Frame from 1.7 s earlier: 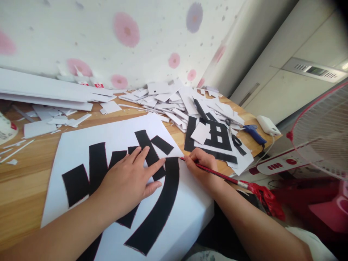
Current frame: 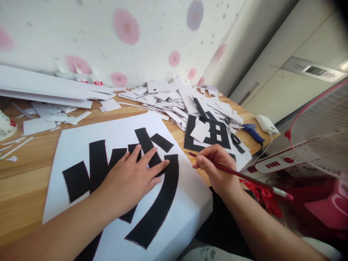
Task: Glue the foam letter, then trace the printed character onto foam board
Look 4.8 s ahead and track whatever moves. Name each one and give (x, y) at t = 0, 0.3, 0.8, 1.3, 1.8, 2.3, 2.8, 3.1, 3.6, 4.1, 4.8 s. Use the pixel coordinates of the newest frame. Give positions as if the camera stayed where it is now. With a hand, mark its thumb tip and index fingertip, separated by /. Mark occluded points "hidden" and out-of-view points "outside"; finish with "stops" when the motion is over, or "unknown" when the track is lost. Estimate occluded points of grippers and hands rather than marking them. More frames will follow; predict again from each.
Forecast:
red and black pencil: (235, 173) (227, 177) (221, 184) (225, 187) (229, 188) (233, 190) (231, 198) (233, 203) (234, 207) (232, 206) (233, 229)
left hand: (157, 178)/(167, 162) (157, 178)/(168, 163) (156, 178)/(168, 162) (156, 178)/(168, 163) (156, 179)/(168, 163) (160, 190)/(168, 163) (160, 189)/(169, 163) (161, 190)/(168, 164) stops
right hand: (196, 157)/(200, 160) (194, 167)/(196, 167) (192, 169)/(193, 174) (194, 173)/(196, 180) (194, 177)/(199, 185) (197, 176)/(200, 184) (195, 181)/(197, 191) (196, 186)/(199, 197) (197, 192)/(203, 203) (195, 195)/(200, 206) (195, 199)/(197, 212)

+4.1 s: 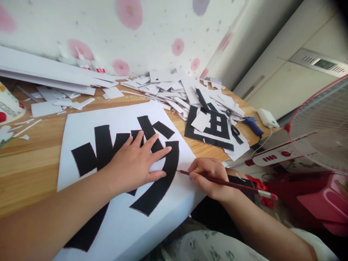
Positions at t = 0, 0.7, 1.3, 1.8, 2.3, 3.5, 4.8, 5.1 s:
red and black pencil: (226, 183) (226, 201) (230, 214) (228, 223) (222, 229) (204, 249) (213, 247) (215, 243)
right hand: (193, 175)/(196, 183) (193, 178)/(194, 188) (191, 187)/(193, 198) (190, 195)/(193, 206) (188, 203)/(190, 215) (176, 229)/(174, 245) (171, 230)/(173, 246) (174, 224)/(175, 241)

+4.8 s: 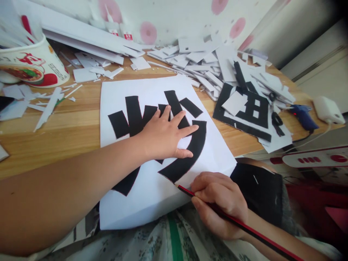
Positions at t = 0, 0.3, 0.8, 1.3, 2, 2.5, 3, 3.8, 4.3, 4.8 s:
red and black pencil: (238, 223) (241, 221) (236, 200) (212, 163) (197, 153) (175, 139) (169, 140) stops
black smartphone: (4, 103) (4, 103) (4, 103) (4, 103) outside outside hidden (175, 70) (174, 78) (195, 80)
right hand: (199, 198)/(201, 211) (201, 194)/(203, 208) (206, 190)/(205, 190) (198, 140)/(191, 132) (195, 144)/(187, 142) (192, 134)/(186, 116) (168, 101)/(158, 96) (168, 109)/(171, 90) (170, 113)/(171, 92) (198, 70)/(183, 76)

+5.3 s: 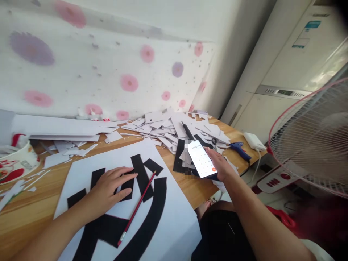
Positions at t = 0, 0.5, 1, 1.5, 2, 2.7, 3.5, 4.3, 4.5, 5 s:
red and black pencil: (138, 207) (138, 207) (138, 207) (138, 207) (138, 207) (138, 207) (138, 207) (138, 207) (138, 207) (140, 215)
left hand: (131, 188)/(137, 176) (130, 194)/(138, 177) (132, 194)/(139, 177) (132, 194)/(139, 178) (133, 193)/(140, 177) (132, 192)/(140, 177) (130, 191)/(139, 177) (132, 192)/(140, 177) (134, 198)/(140, 179) (135, 204)/(141, 177)
right hand: (205, 148)/(200, 150) (209, 153)/(207, 154) (214, 151)/(210, 146) (218, 174)/(204, 155) (217, 173)/(204, 156) (215, 156)/(210, 154) (219, 159)/(213, 159) (217, 151)/(219, 158) (195, 164)/(189, 161) (151, 190)/(152, 191)

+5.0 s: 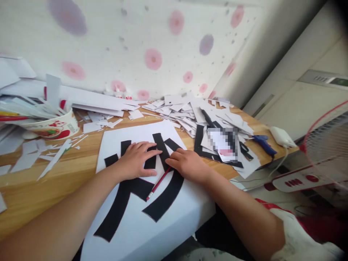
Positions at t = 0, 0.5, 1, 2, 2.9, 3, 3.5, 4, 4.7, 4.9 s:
red and black pencil: (159, 182) (186, 200) (181, 225) (196, 233) (182, 197) (183, 198) (184, 196) (187, 194) (190, 189) (184, 186)
left hand: (156, 172)/(161, 152) (157, 171)/(160, 152) (157, 171)/(161, 151) (151, 207)/(167, 165) (144, 207)/(166, 169) (143, 209)/(167, 169) stops
right hand: (172, 163)/(171, 164) (178, 182)/(172, 181) (169, 219)/(165, 216) (170, 216)/(157, 204) (152, 208)/(156, 214) (153, 209)/(156, 215) (156, 208)/(163, 216) (160, 208)/(169, 216) (163, 209)/(174, 216) (161, 196)/(170, 200)

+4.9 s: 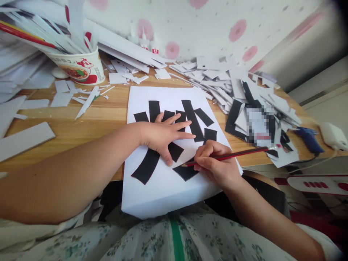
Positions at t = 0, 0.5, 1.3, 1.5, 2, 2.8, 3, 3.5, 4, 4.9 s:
red and black pencil: (231, 155) (232, 185) (242, 185) (246, 181) (247, 177) (251, 171) (251, 169) (254, 164) (258, 158) (255, 153)
right hand: (197, 160)/(207, 166) (186, 173)/(191, 182) (195, 169)/(198, 178) (199, 166)/(202, 175) (201, 164)/(205, 172) (208, 159)/(211, 168) (209, 156)/(214, 165) (212, 152)/(217, 161) (216, 147)/(219, 155) (217, 144)/(220, 150)

